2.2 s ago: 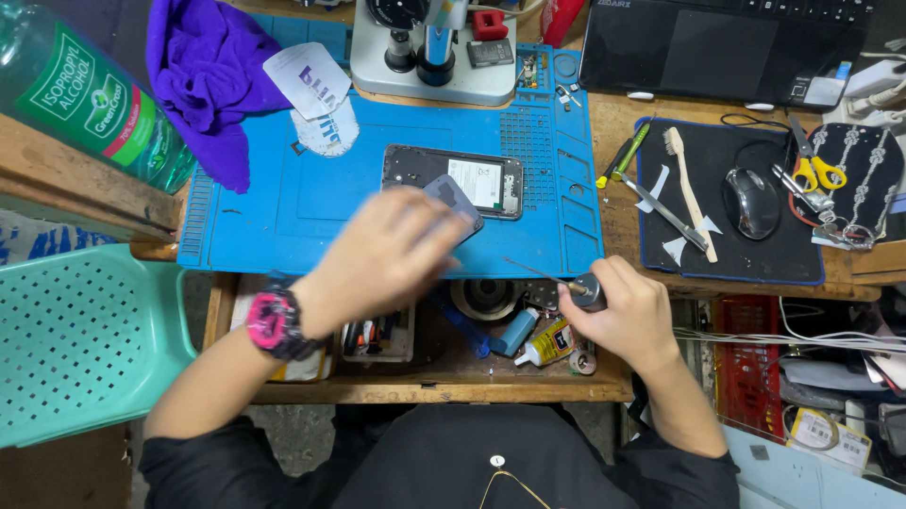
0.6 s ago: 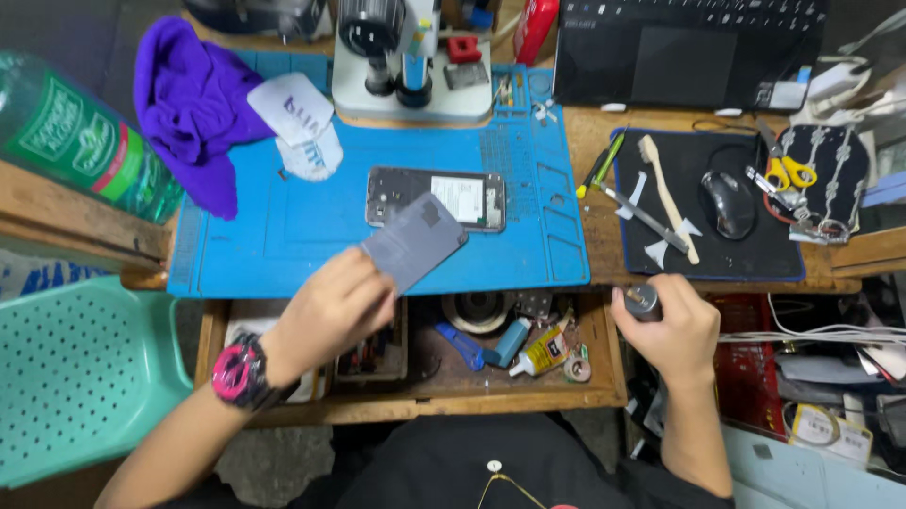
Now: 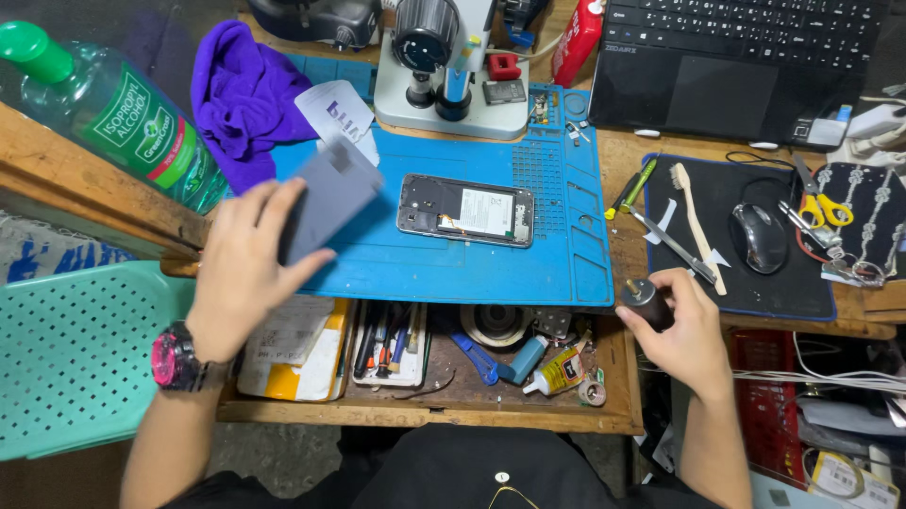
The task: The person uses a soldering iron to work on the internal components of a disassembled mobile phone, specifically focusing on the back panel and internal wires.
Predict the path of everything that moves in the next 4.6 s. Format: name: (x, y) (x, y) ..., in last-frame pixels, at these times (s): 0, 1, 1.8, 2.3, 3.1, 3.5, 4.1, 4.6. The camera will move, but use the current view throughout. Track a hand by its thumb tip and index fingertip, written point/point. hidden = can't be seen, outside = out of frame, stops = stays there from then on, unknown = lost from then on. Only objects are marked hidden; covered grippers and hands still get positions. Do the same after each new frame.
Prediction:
gray phone back cover: (323, 205) (277, 197) stops
opened phone with exposed battery: (464, 211) (462, 274) (449, 272) stops
black-handled tool with thin metal tip: (641, 297) (606, 325) (567, 334) (566, 335) (565, 329) (563, 332) (563, 334) (556, 337)
left hand: (330, 259)/(301, 183) (438, 308)/(479, 232) (465, 350)/(490, 307) (468, 337)/(487, 298) (474, 340)/(497, 307) (470, 335)/(498, 300) stops
right hand: (623, 308)/(648, 288) (595, 336)/(617, 312) (557, 352)/(578, 314) (557, 353)/(578, 316) (556, 344)/(573, 311) (553, 349)/(572, 314) (553, 351)/(571, 318) (547, 353)/(564, 319)

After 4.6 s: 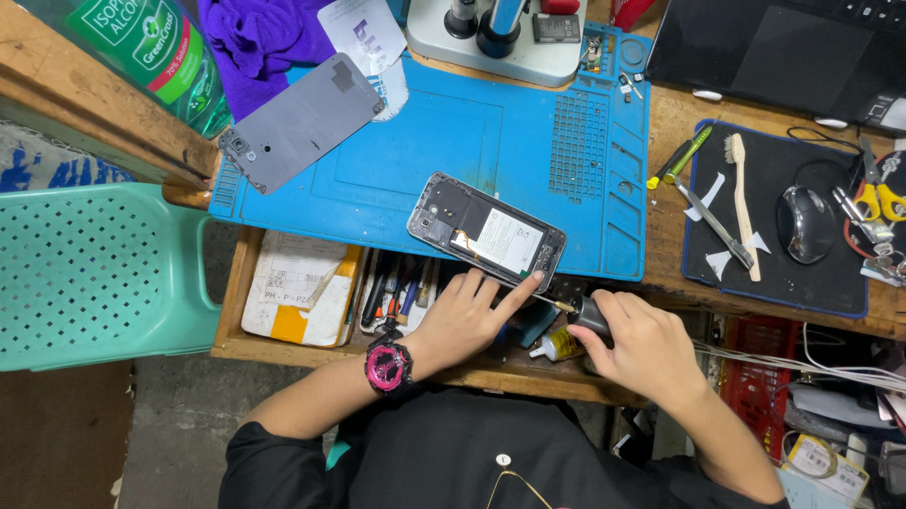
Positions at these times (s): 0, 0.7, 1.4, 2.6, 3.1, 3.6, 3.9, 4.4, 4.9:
right hand: (574, 329)/(598, 297) (580, 328)/(612, 306) (579, 326)/(611, 308) (576, 330)/(606, 308) (575, 333)/(605, 310) (581, 329)/(611, 307) stops

